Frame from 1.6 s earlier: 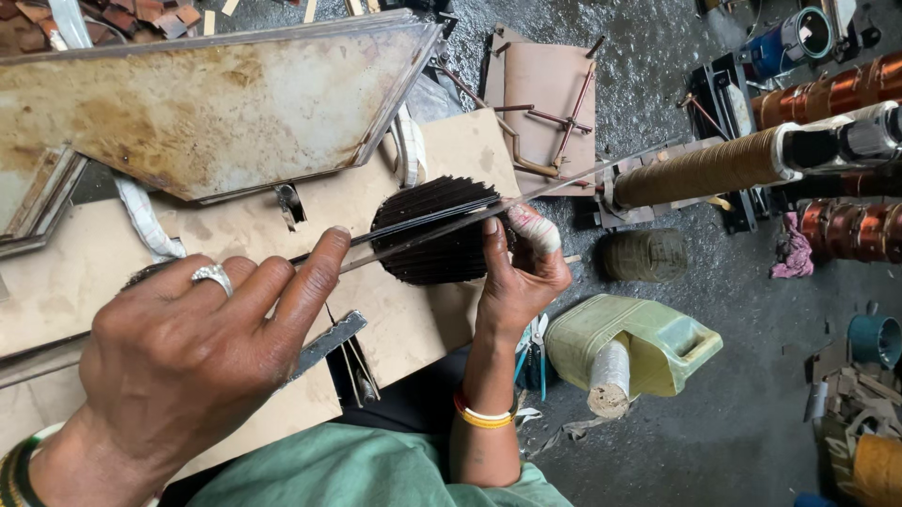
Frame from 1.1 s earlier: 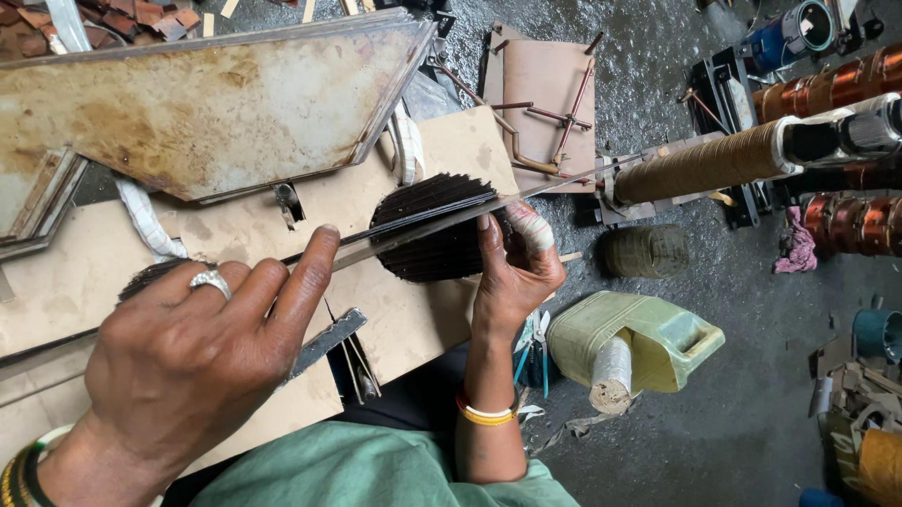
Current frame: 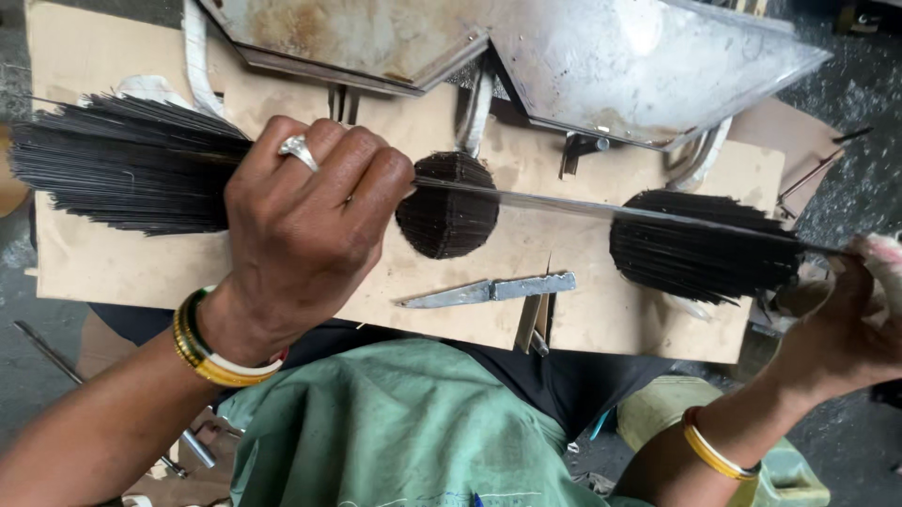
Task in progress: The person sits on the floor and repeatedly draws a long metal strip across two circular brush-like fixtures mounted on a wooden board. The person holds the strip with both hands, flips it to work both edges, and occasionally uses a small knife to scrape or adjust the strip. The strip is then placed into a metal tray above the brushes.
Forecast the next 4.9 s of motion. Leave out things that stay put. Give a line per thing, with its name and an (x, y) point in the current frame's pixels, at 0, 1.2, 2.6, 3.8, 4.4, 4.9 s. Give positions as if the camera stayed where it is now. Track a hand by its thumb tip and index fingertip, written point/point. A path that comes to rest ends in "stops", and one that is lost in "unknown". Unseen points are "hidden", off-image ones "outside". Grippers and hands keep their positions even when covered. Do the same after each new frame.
long notched steel lamination strip: (430, 183) (407, 173) (417, 195) (441, 185) stops
long notched steel lamination strip: (505, 14) (505, 14) (505, 14) outside (549, 289) (409, 233)
left hand: (402, 164)/(384, 176) (389, 193)/(369, 88) (329, 189)/(345, 99) (456, 78)/outside (442, 339)/(416, 326) (2, 173)/outside
right hand: (844, 265)/(855, 247) (696, 252)/(743, 130) (598, 230)/(534, 196) (529, 79)/outside (636, 282)/(683, 241) (596, 282)/(610, 245)

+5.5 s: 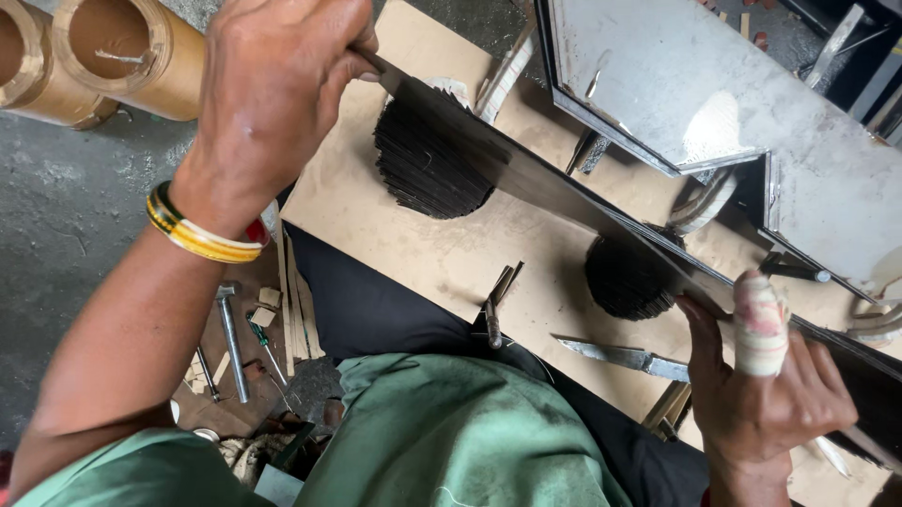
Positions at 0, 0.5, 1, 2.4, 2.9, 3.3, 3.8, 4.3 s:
long notched steel lamination strip: (627, 242) (631, 216) (618, 223) (616, 246) (641, 250) (639, 252) (640, 251) (626, 249)
right hand: (692, 309)/(759, 281) (692, 288)/(764, 246) (676, 289)/(744, 248) (707, 292)/(794, 260) (711, 281)/(796, 252) (697, 285)/(784, 255) (758, 321)/(804, 256) (749, 308)/(819, 277)

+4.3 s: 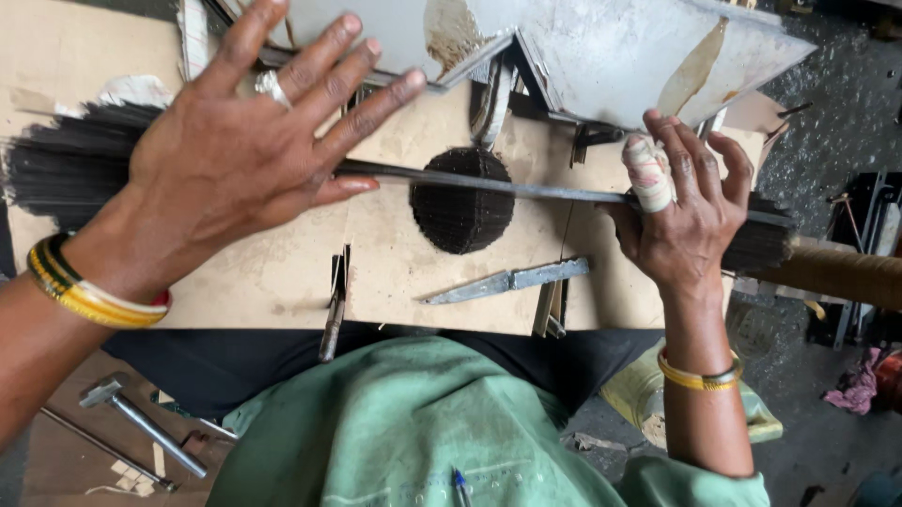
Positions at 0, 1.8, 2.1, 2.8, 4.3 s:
long notched steel lamination strip: (521, 14) outside outside (568, 220) (571, 218)
left hand: (362, 189)/(410, 76) (494, 57)/outside unknown
right hand: (590, 188)/(631, 132) (543, 73)/outside (646, 69)/outside (847, 218)/(888, 190) (893, 247)/(890, 210)

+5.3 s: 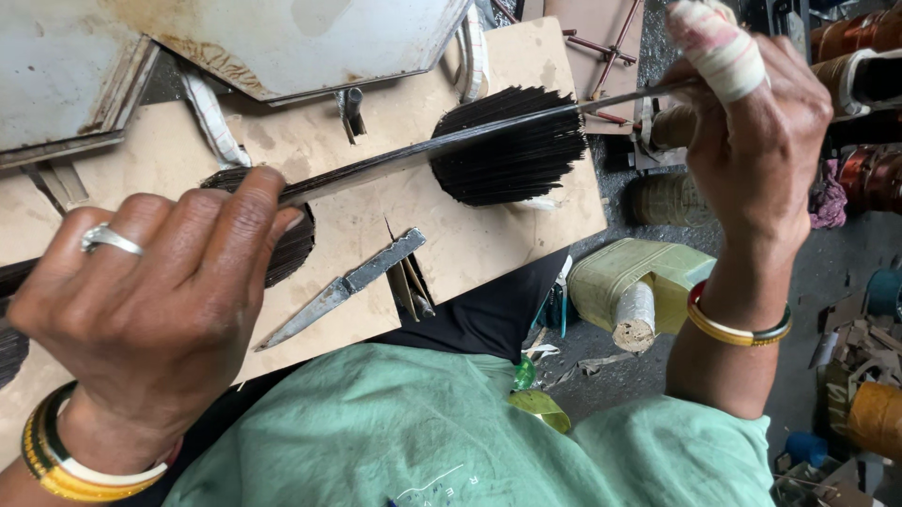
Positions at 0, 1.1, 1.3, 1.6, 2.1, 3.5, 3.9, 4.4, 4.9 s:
long notched steel lamination strip: (282, 201) (297, 190) (300, 189) (302, 219) (311, 210) (327, 203) (332, 193) (359, 186) (364, 186)
left hand: (292, 214)/(260, 177) (282, 214)/(260, 177) (380, 179)/(387, 106) (422, 132)/(514, 77) (432, 136)/(524, 47) (498, 141)/(583, 91) (431, 154)/(549, 63) (443, 172)/(564, 105) (451, 156)/(567, 89)

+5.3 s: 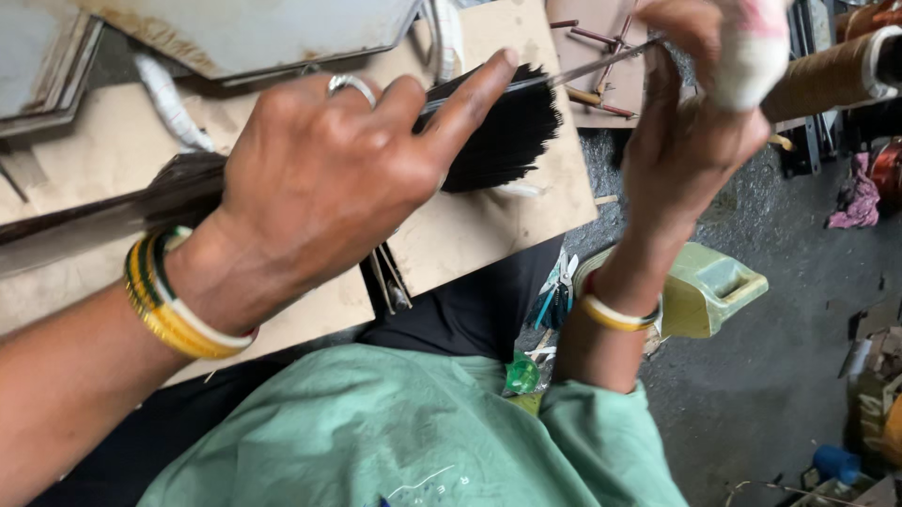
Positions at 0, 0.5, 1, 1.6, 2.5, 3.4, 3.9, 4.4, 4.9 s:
long notched steel lamination strip: (268, 176) (191, 200) (193, 219) (137, 209) (180, 206) (202, 212) (205, 207) (199, 212) (190, 206)
left hand: (407, 125)/(501, 54) (185, 155)/(193, 112) (37, 232)/(24, 261) (108, 209)/(54, 188) (99, 231)/(19, 130) (92, 239)/(9, 139) (106, 246)/(42, 145) (32, 260)/outside (54, 258)/outside
right hand: (661, 38)/(693, 13) (641, 79)/(624, 79) (637, 104)/(642, 79) (550, 119)/(593, 42) (410, 184)/(315, 163) (416, 184)/(321, 172) (428, 153)/(305, 162) (370, 161)/(313, 123) (351, 152)/(320, 113)

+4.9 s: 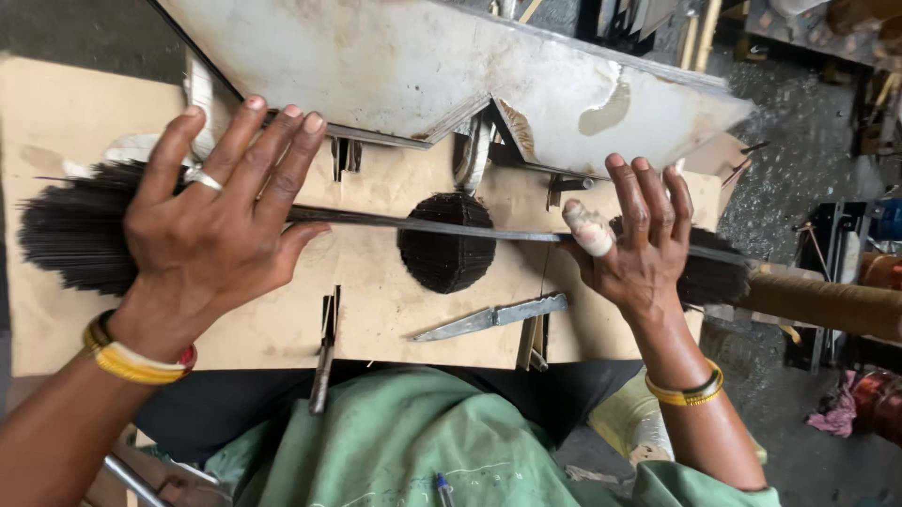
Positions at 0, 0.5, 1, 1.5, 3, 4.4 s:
long notched steel lamination strip: (444, 228) (492, 225) (482, 227) (482, 226) (468, 232) (460, 221)
left hand: (319, 222)/(315, 125) (327, 221)/(305, 96) (336, 222)/(308, 114) (333, 222)/(311, 117) (345, 208)/(338, 223) unknown
right hand: (557, 230)/(567, 200) (666, 180)/(698, 119) (673, 172)/(698, 110) (567, 167)/(592, 104) (522, 234)/(550, 147) (582, 205)/(614, 169)

